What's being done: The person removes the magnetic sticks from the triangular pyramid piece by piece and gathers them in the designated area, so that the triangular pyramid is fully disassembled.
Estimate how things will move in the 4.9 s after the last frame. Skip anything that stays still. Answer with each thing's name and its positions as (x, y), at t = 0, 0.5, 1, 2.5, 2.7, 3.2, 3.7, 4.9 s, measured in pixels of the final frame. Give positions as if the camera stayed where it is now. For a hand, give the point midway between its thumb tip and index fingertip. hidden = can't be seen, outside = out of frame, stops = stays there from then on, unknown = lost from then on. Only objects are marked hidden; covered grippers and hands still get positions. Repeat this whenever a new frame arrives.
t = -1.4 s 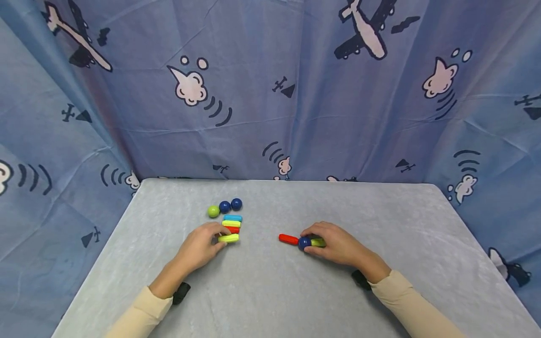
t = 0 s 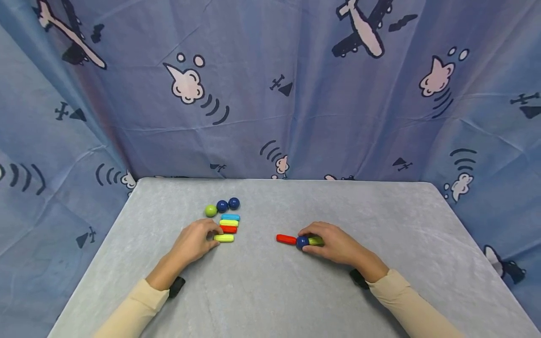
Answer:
red magnetic stick: (287, 239) (287, 240) (287, 239) (286, 243) (284, 246) (280, 250) (277, 250) (273, 249)
yellow-green magnetic stick: (316, 241) (316, 242) (316, 241) (314, 240) (312, 239) (307, 242) (305, 242) (299, 242)
dark blue magnetic ball: (303, 242) (302, 242) (302, 242) (302, 241) (301, 243) (296, 245) (293, 246) (288, 245)
left hand: (231, 239) (231, 237) (231, 238) (232, 237) (231, 237) (232, 237) (232, 236) (286, 249)
right hand: (309, 243) (309, 243) (309, 243) (308, 242) (307, 243) (303, 246) (300, 247) (294, 245)

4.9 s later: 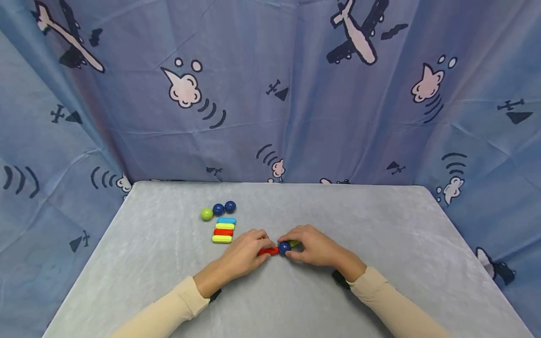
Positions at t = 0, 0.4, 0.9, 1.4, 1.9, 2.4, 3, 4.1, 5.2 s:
red magnetic stick: (269, 252) (269, 251) (264, 254) (245, 252) (222, 248) stops
left hand: (282, 251) (282, 252) (275, 255) (255, 253) (234, 249) (231, 248) (229, 248) stops

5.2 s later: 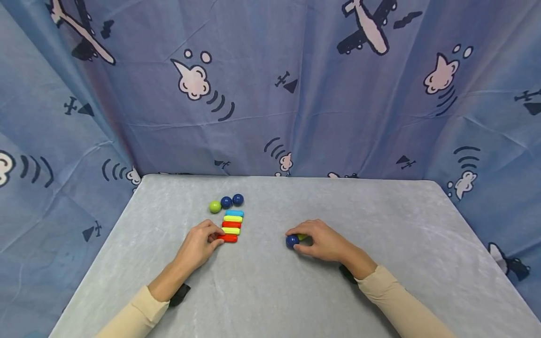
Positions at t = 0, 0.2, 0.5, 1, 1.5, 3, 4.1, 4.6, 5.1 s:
yellow-green magnetic stick: (302, 237) (302, 236) (300, 237) (294, 235) (287, 232) (286, 241) stops
dark blue magnetic ball: (292, 241) (292, 241) (293, 243) (293, 244) (300, 242) stops

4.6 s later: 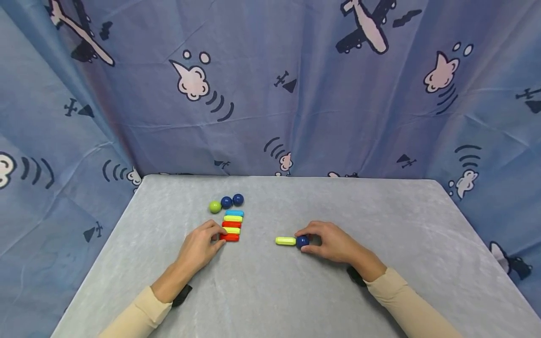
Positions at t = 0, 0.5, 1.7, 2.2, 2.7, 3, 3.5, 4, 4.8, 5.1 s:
yellow-green magnetic stick: (286, 241) (286, 241) (287, 243) (286, 242) (286, 244) (277, 245) (247, 240) (231, 243) (227, 245) (227, 246)
left hand: (236, 238) (239, 236) (299, 243) (298, 243) (296, 243) (287, 245) (256, 242) (240, 245) (233, 247) (234, 247)

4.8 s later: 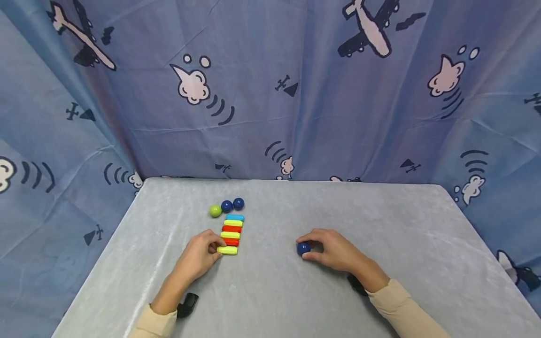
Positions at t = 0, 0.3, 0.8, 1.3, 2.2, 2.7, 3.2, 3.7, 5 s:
dark blue magnetic ball: (303, 248) (303, 249) (303, 249) (303, 248) (293, 232) (277, 224) (264, 215) (256, 207) (249, 207)
right hand: (308, 250) (308, 250) (308, 250) (307, 250) (298, 234) (282, 225) (270, 216) (262, 208) (255, 207)

